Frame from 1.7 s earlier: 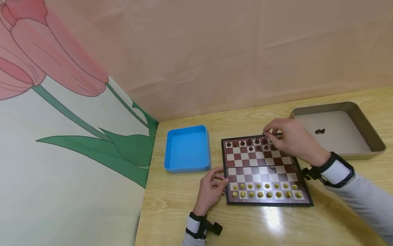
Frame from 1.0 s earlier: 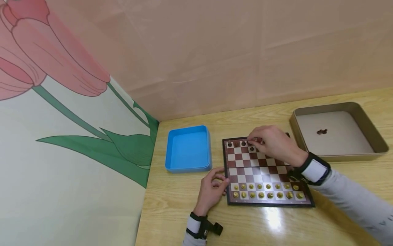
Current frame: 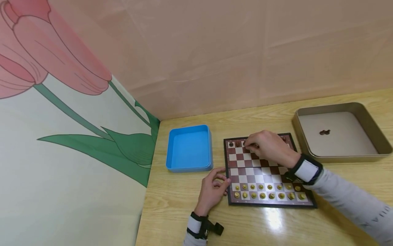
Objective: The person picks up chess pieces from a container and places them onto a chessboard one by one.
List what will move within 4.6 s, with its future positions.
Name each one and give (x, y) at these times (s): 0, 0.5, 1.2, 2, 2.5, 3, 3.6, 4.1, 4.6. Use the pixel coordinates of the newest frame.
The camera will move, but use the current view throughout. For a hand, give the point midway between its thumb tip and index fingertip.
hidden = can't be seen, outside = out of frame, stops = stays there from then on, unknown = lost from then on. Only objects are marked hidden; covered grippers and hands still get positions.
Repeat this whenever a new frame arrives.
dark chess pawn: (327, 132) (327, 132) (327, 132) (327, 131) (327, 131) (327, 131) (328, 132) (312, 130) (282, 135)
right hand: (256, 149) (256, 150) (258, 147) (315, 128) (337, 132) (338, 133) (340, 131) (325, 129) (294, 136)

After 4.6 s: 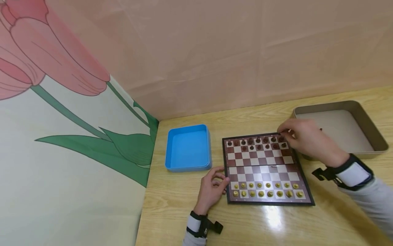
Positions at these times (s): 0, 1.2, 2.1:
dark chess pawn: (279, 133) (240, 143) (237, 148)
right hand: (291, 135) (250, 144) (246, 148)

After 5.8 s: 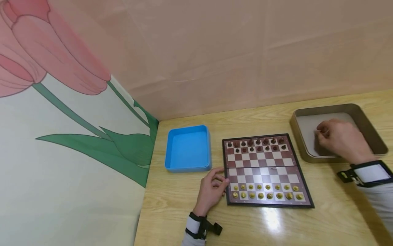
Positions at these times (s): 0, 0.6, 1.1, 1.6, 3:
dark chess pawn: (319, 131) (317, 131) (316, 130) (300, 126) (239, 137)
right hand: (329, 132) (330, 133) (329, 130) (312, 126) (249, 138)

